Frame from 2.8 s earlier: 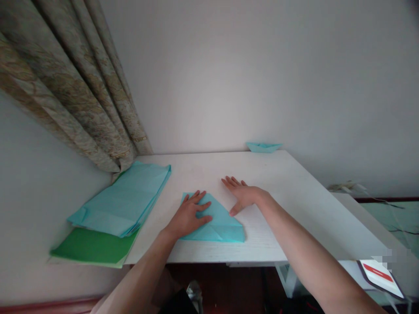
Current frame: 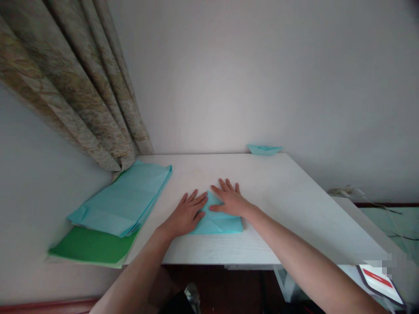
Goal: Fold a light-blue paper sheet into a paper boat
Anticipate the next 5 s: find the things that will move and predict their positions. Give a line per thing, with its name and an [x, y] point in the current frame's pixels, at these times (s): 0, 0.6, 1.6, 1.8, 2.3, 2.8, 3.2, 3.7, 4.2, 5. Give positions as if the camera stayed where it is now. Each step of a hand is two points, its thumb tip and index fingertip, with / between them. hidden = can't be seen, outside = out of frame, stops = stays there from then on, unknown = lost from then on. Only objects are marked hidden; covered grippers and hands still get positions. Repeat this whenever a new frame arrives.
left hand: [204, 213]/[210, 199] [206, 209]/[206, 194] [206, 208]/[206, 192] [206, 208]/[209, 193] [209, 210]/[209, 193] [206, 214]/[200, 196] [182, 212]/[180, 198] [208, 217]/[207, 200] [201, 207]/[204, 195] [198, 201]/[204, 191]
right hand: [209, 209]/[212, 186] [210, 203]/[213, 188] [210, 205]/[211, 197] [211, 205]/[210, 196] [209, 205]/[206, 189] [205, 205]/[203, 189] [205, 205]/[204, 189] [208, 198]/[205, 186] [207, 209]/[204, 202] [206, 209]/[205, 206]

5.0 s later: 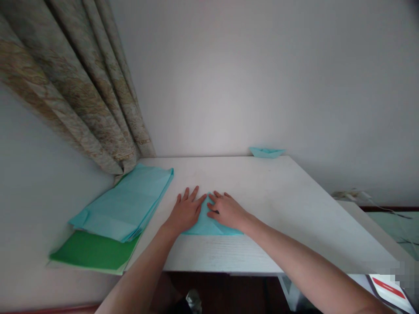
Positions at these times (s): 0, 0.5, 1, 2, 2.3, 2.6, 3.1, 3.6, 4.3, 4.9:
left hand: [200, 205]/[206, 195] [186, 218]/[193, 206] unknown
right hand: [208, 214]/[207, 210] [208, 214]/[207, 209] [207, 217]/[207, 209] [207, 216]/[207, 190] [207, 215]/[208, 189] [207, 216]/[209, 189] [218, 234]/[224, 205] [217, 199]/[221, 190] [208, 198]/[206, 187] [208, 198]/[205, 188]

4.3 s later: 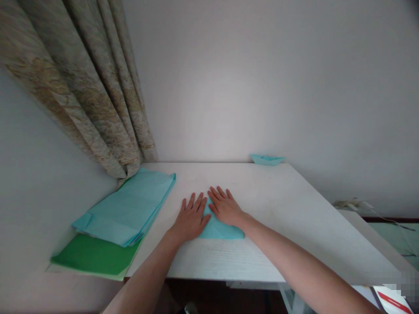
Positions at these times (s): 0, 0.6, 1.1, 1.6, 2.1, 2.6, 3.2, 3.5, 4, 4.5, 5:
left hand: [209, 214]/[206, 198] [195, 237]/[184, 224] [213, 232]/[211, 210] [204, 214]/[208, 204] [212, 215]/[210, 199] [210, 215]/[210, 199] [193, 227]/[194, 211] [187, 223]/[180, 222] [208, 223]/[218, 218] [206, 216]/[211, 210] [206, 217]/[211, 210]
right hand: [210, 204]/[208, 192] [210, 204]/[207, 193] [209, 204]/[207, 193] [210, 203]/[208, 194] [212, 203]/[208, 196] [211, 207]/[210, 199] [212, 208]/[211, 199] [212, 209]/[211, 199] [215, 207]/[211, 199] [216, 204]/[212, 199] [240, 219]/[231, 205]

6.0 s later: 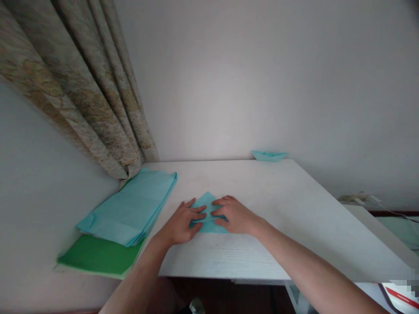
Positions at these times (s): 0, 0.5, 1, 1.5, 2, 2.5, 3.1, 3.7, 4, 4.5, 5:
left hand: [201, 224]/[208, 216] [201, 212]/[201, 215] [197, 211]/[203, 197] [199, 206]/[201, 199] [200, 220]/[208, 214] [213, 234]/[218, 213] [218, 238]/[215, 210] [211, 222]/[211, 204] unknown
right hand: [215, 221]/[211, 217] [218, 208]/[214, 196] [218, 203]/[211, 194] [209, 213]/[206, 207] [210, 212]/[209, 200] [215, 208]/[212, 193] [217, 209]/[213, 196] [216, 210]/[209, 205] [217, 211]/[216, 217] [224, 227]/[216, 227] [229, 245]/[218, 242]

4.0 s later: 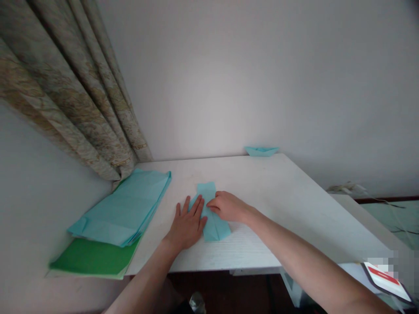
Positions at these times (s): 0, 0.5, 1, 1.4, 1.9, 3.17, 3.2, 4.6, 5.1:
right hand: [212, 207]/[211, 213] [218, 221]/[211, 222] [223, 239]/[213, 236] [222, 242]/[213, 242] [220, 232]/[213, 232] [216, 210]/[212, 210] [216, 209]/[212, 210] [216, 192]/[217, 192] [209, 190]/[212, 196]

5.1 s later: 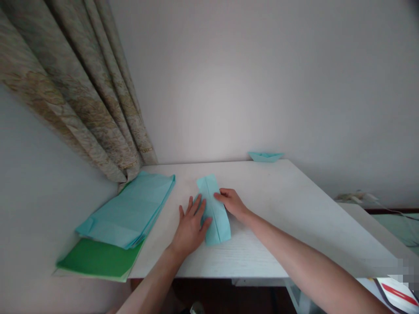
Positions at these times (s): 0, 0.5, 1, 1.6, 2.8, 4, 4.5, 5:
folded light-blue paper sheet: [212, 210] [208, 208] [207, 215] [212, 221] [219, 246] [218, 218] [224, 201] [221, 203]
left hand: [209, 218]/[206, 200] [208, 208]/[209, 196] [208, 216]/[209, 205] [210, 224]/[213, 213] [205, 205]/[205, 209] [212, 214]/[209, 222] [212, 223]/[208, 231] [207, 225]/[201, 234]
right hand: [213, 195]/[216, 201] [212, 199]/[208, 199] [211, 202]/[208, 191] [214, 196]/[220, 198] [207, 209]/[213, 213] [214, 195]/[222, 200] [224, 184]/[232, 190] [222, 186]/[225, 190]

